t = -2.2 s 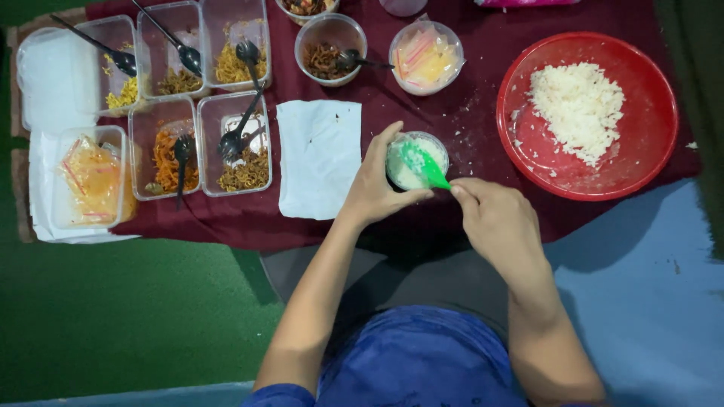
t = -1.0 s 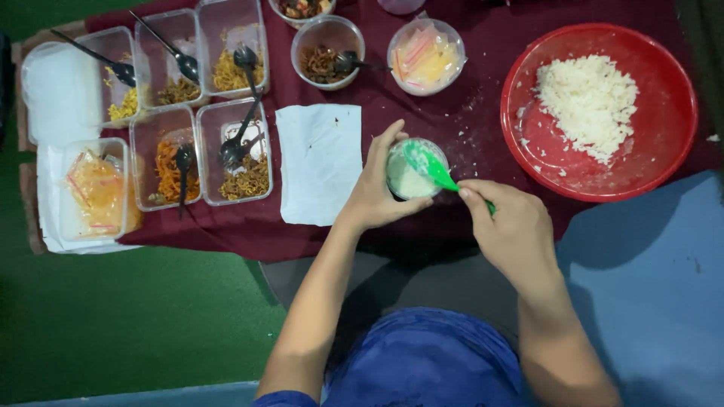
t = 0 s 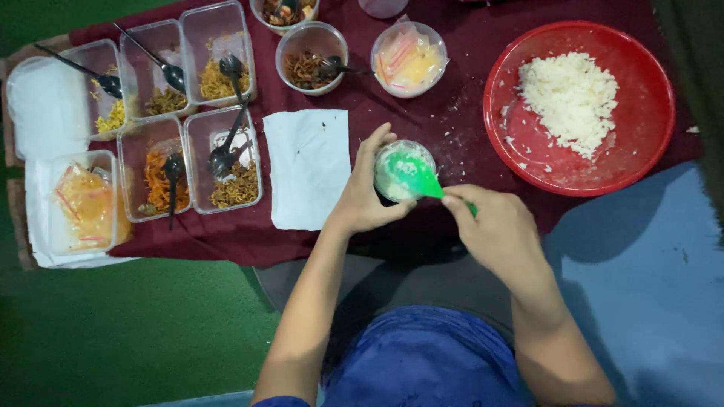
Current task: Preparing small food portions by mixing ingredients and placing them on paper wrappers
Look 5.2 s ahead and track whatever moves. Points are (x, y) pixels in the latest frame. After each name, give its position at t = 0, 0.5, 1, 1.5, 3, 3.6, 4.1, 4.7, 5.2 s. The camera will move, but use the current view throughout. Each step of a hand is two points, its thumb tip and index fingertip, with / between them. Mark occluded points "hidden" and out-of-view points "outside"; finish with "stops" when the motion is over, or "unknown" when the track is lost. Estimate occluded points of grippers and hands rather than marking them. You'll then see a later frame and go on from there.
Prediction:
green plastic spoon: (424, 182) (419, 174) (417, 182) (419, 185) (415, 181) (410, 185) (413, 179) (416, 171) (415, 169)
left hand: (416, 204)/(386, 124) (421, 206)/(387, 127) (422, 203)/(386, 127) (423, 211)/(383, 127) (419, 202)/(377, 127) (417, 199)/(379, 127) (417, 202)/(376, 128) (414, 196)/(371, 122) (409, 198)/(373, 122)
right hand: (456, 196)/(447, 194) (451, 188)/(441, 184) (449, 194)/(441, 194) (451, 198)/(442, 199) (450, 195)/(439, 193) (444, 199)/(430, 198) (441, 190)/(434, 190) (439, 183)/(433, 185) (442, 182)/(437, 180)

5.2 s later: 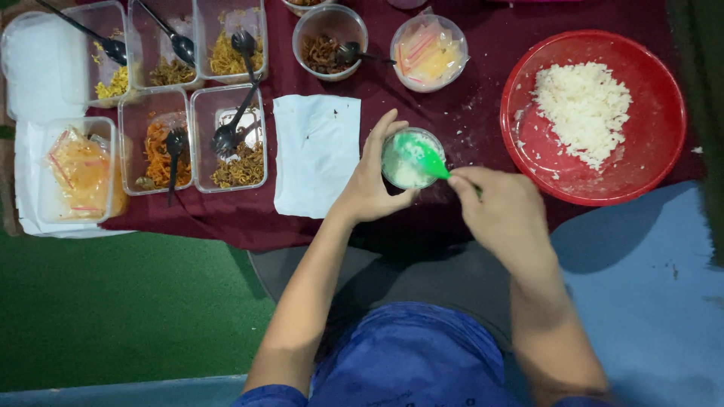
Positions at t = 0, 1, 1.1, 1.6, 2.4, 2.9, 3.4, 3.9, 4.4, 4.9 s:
green plastic spoon: (430, 162) (424, 177) (426, 167) (431, 177) (440, 163) (433, 174) (432, 176) (433, 173) (430, 184) (435, 175)
left hand: (421, 191)/(393, 111) (428, 202)/(400, 114) (429, 200)/(397, 113) (431, 203)/(407, 115) stops
right hand: (458, 177)/(451, 176) (452, 190)/(441, 189) (457, 182)/(444, 179) (459, 192)/(450, 192) (465, 180)/(460, 177) (459, 188)/(455, 186) (457, 190)/(451, 188) (464, 184)/(458, 185) (462, 195)/(456, 194) (463, 192)/(458, 189)

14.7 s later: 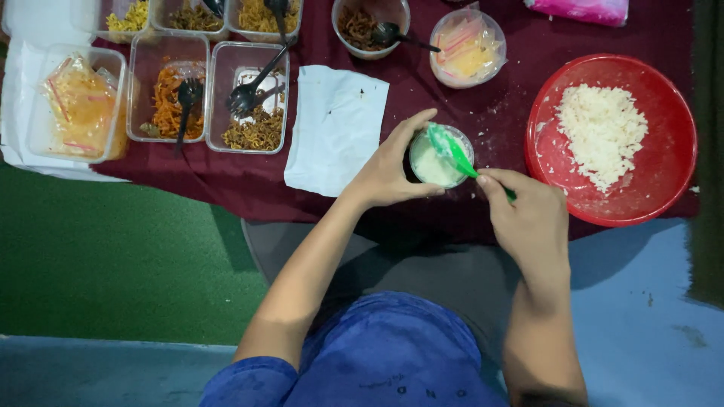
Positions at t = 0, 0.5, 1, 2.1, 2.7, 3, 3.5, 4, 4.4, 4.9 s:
green plastic spoon: (458, 158) (449, 171) (456, 165) (455, 161) (456, 164) (455, 162) (452, 169) stops

